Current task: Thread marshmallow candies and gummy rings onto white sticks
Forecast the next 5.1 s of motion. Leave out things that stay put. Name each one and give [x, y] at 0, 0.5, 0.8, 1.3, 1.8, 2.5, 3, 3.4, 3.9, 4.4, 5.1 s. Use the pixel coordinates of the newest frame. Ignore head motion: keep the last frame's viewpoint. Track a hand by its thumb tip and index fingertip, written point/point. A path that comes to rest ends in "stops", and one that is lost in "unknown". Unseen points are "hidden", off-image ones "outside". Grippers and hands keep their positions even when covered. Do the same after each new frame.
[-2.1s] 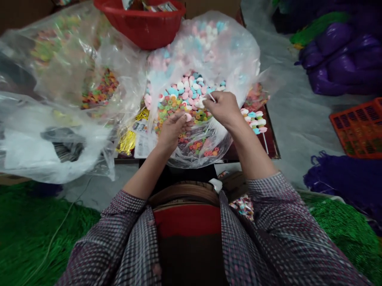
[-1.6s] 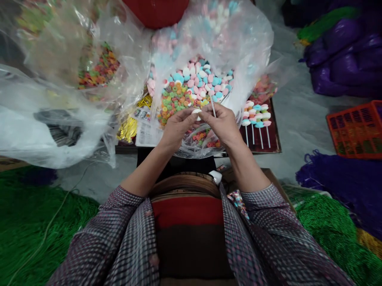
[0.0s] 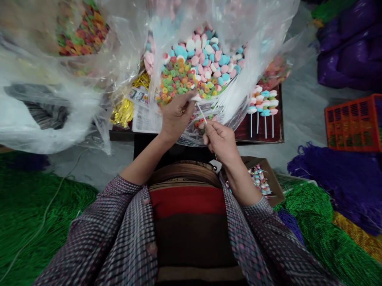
white stick: [202, 116] [228, 103] [216, 104] [190, 97] [207, 96] [208, 96] [221, 93] [230, 101] [236, 104] stops
pink and white marshmallow: [195, 97] [228, 104] [216, 105] [194, 101] [207, 93] [208, 93] [221, 90] [231, 101] [236, 103] stops
green gummy ring: hidden hidden hidden hidden [190, 101] [191, 101] [198, 113] hidden hidden hidden hidden
left hand: [193, 101]/[193, 92] [195, 109]/[192, 103] [198, 117]/[192, 118] [194, 119]/[189, 120] [188, 98]/[187, 101] [188, 98]/[188, 99] [203, 114]/[201, 116] [199, 108]/[197, 111] [206, 111]/[204, 109] [189, 106]/[187, 113] [190, 107]/[187, 113]
right hand: [203, 121]/[198, 129] [223, 108]/[222, 119] [210, 109]/[211, 121] [192, 108]/[192, 111] [198, 99]/[197, 110] [200, 99]/[202, 110] [210, 95]/[207, 102] [222, 103]/[216, 109] [226, 106]/[219, 108] [227, 107]/[219, 109] [224, 107]/[218, 109]

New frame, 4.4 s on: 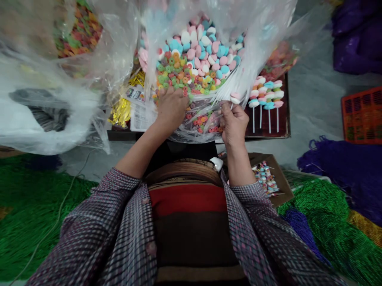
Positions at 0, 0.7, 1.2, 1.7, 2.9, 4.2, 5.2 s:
white stick: [235, 99] [234, 99] [209, 94] [209, 95] [195, 113] hidden [219, 84]
pink and white marshmallow: [235, 98] [234, 98] [209, 96] [209, 99] [198, 118] [222, 63] [220, 76]
green gummy ring: hidden hidden [195, 103] [195, 106] [185, 92] hidden hidden
left hand: [187, 103]/[186, 110] [187, 103]/[185, 110] [196, 100]/[192, 104] [195, 101]/[191, 106] [186, 89]/[185, 93] [189, 110]/[194, 110] [194, 102]/[183, 101]
right hand: [225, 101]/[218, 104] [222, 102]/[217, 104] [199, 103]/[198, 109] [199, 105]/[197, 106] [196, 124]/[200, 138] [216, 71]/[220, 71] [201, 88]/[201, 91]

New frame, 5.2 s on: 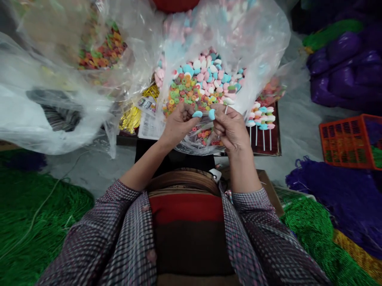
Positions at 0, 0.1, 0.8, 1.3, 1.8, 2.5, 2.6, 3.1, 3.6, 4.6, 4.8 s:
white stick: [227, 106] [225, 108] [212, 113] [215, 118] [203, 129] [204, 130] [204, 131] [204, 121] [224, 108] [216, 103] [208, 105]
pink and white marshmallow: [229, 100] [227, 100] [211, 108] [214, 113] [207, 134] [205, 136] [205, 135] [208, 129] [225, 112] [217, 103] [208, 106]
green gummy ring: hidden hidden [209, 101] [207, 115] [204, 128] [205, 126] [205, 126] [206, 124] [224, 106] [216, 96] [207, 99]
blue and white marshmallow: [198, 114] [198, 115] [201, 116] [194, 114] [195, 110] [197, 110] [197, 112] [204, 117] [224, 98] [216, 85] [205, 89]
blue and white marshmallow: [212, 114] [207, 115] [201, 122] [195, 118] [196, 113] [198, 113] [198, 115] [205, 119] [224, 102] [216, 90] [206, 94]
left hand: [203, 117]/[192, 115] [203, 118]/[191, 117] [203, 116]/[202, 116] [194, 115]/[195, 114] [195, 108]/[194, 107] [198, 114]/[197, 110] [200, 115]/[198, 110] [202, 120]/[204, 113] [196, 119]/[190, 118] [195, 114]/[187, 115] [202, 115]/[194, 118]
right hand: [212, 108]/[209, 109] [208, 109]/[207, 111] [199, 115]/[205, 125] [212, 120]/[207, 128] [207, 140]/[208, 154] [203, 142]/[196, 146] [205, 141]/[196, 146] [205, 132]/[197, 140] [222, 116]/[215, 122] [206, 110]/[202, 113] [202, 113]/[199, 113]

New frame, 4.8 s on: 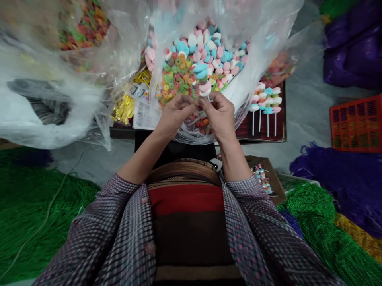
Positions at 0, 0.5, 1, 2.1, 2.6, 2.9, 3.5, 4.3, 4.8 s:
white stick: [205, 87] [203, 87] [202, 115] [228, 71] [222, 63] [219, 59] [209, 47] [205, 76] [204, 77]
pink and white marshmallow: [205, 89] [204, 89] [205, 119] [227, 70] [210, 68] [219, 58] [209, 45] [205, 76] [204, 79]
green gummy ring: [203, 81] [202, 81] [201, 113] [226, 62] [221, 54] [218, 50] [212, 57] [204, 66] [203, 70]
blue and white marshmallow: [201, 68] [199, 68] [196, 105] [226, 50] [220, 42] [217, 37] [206, 23] [202, 54] [202, 57]
blue and white marshmallow: [202, 75] [201, 75] [198, 109] [226, 56] [221, 48] [218, 44] [207, 29] [203, 60] [203, 63]
orange gummy ring: [196, 102] [193, 98] [188, 92] [225, 42] [219, 33] [215, 29] [203, 13] [201, 45] [202, 48]
white and pink marshmallow: hidden hidden hidden hidden hidden hidden [184, 95] [181, 85] [190, 90]
left hand: [198, 100]/[191, 104] [192, 94]/[188, 100] [186, 88]/[186, 94] [191, 102]/[192, 96] [191, 108]/[197, 107] [190, 95]/[191, 93] [184, 92]/[182, 90] [177, 76]/[177, 88] [193, 98]/[189, 98]
right hand: [198, 98]/[196, 98] [203, 98]/[198, 99] [206, 125]/[203, 136] [220, 77]/[222, 90] [209, 74]/[208, 77] [210, 70]/[217, 78] [202, 54]/[207, 65] [193, 86]/[201, 93] [192, 82]/[198, 96]

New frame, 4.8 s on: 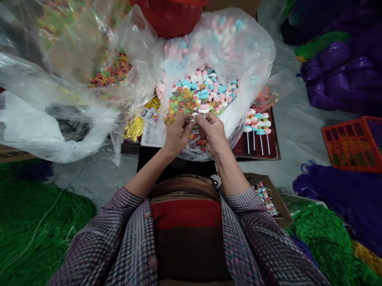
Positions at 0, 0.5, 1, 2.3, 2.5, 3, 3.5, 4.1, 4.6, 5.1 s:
white stick: [204, 106] [209, 111] [203, 138] [201, 134] [200, 133] [203, 134] [203, 137] [204, 142] stops
pink and white marshmallow: [204, 108] [209, 112] [204, 140] [202, 136] [200, 133] [205, 135] [204, 138] [204, 142] stops
green gummy ring: [204, 102] [209, 105] [202, 135] [200, 131] [196, 127] [201, 130] [201, 133] [202, 138] stops
blue and white marshmallow: [203, 93] [209, 96] [199, 128] [197, 124] [193, 121] [198, 124] [198, 126] [201, 131] [200, 131] [198, 133]
blue and white marshmallow: [204, 97] [209, 100] [201, 131] [198, 127] [194, 124] [199, 127] [199, 129] [202, 134] stops
orange gummy ring: [202, 87] [208, 90] [197, 123] [196, 120] [191, 117] [196, 121] [195, 123] [199, 128] [199, 127] hidden
white and pink marshmallow: [193, 116] [197, 121] [192, 117] [193, 115] [188, 111] [192, 116] [192, 117] [198, 121] [197, 122] [197, 128]
white and pink marshmallow: [195, 118] [197, 124] [193, 119] [194, 117] [188, 113] [193, 118] [194, 119] [198, 125] [198, 124] [198, 129]
left hand: [196, 122]/[192, 121] [202, 124]/[199, 122] [193, 116]/[190, 116] [194, 117]/[192, 114] [189, 112]/[187, 110] [190, 117]/[192, 112] [182, 107]/[192, 112] [199, 124]/[200, 120] [198, 121]/[201, 118] [196, 118]/[202, 127]
right hand: [195, 111]/[200, 120] [199, 115]/[201, 120] [205, 144]/[205, 155] [201, 138]/[198, 152] [200, 144]/[199, 142] [207, 138]/[200, 146] [207, 142]/[201, 146] [206, 145]/[203, 154] [205, 146]/[202, 150] [202, 146]/[199, 148]

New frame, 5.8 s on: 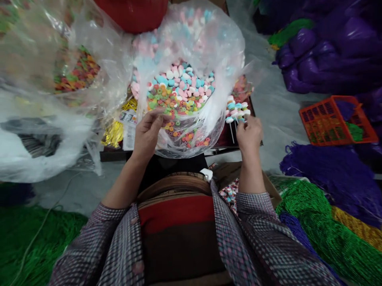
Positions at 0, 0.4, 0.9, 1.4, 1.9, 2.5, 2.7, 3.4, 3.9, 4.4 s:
white stick: hidden hidden hidden hidden [195, 119] [205, 115] [210, 113] [199, 124] [198, 126] [204, 98]
pink marshmallow: hidden hidden hidden hidden hidden hidden [229, 104] [217, 120] [201, 121] [200, 103]
left hand: [163, 116]/[164, 112] [175, 130]/[180, 130] [176, 131]/[181, 131] [176, 132]/[182, 132] [176, 132]/[182, 132] [178, 132]/[181, 131] [180, 129]/[183, 124] [181, 130]/[185, 128] [187, 136]/[187, 135] [178, 104]/[182, 107]
right hand: [241, 120]/[240, 116] [207, 98]/[200, 97] [195, 97]/[189, 87] [208, 109]/[201, 109] [203, 115]/[199, 116] [213, 110]/[209, 111] [243, 103]/[233, 100] [224, 117]/[220, 116] [208, 114]/[204, 114] [202, 99]/[199, 101]

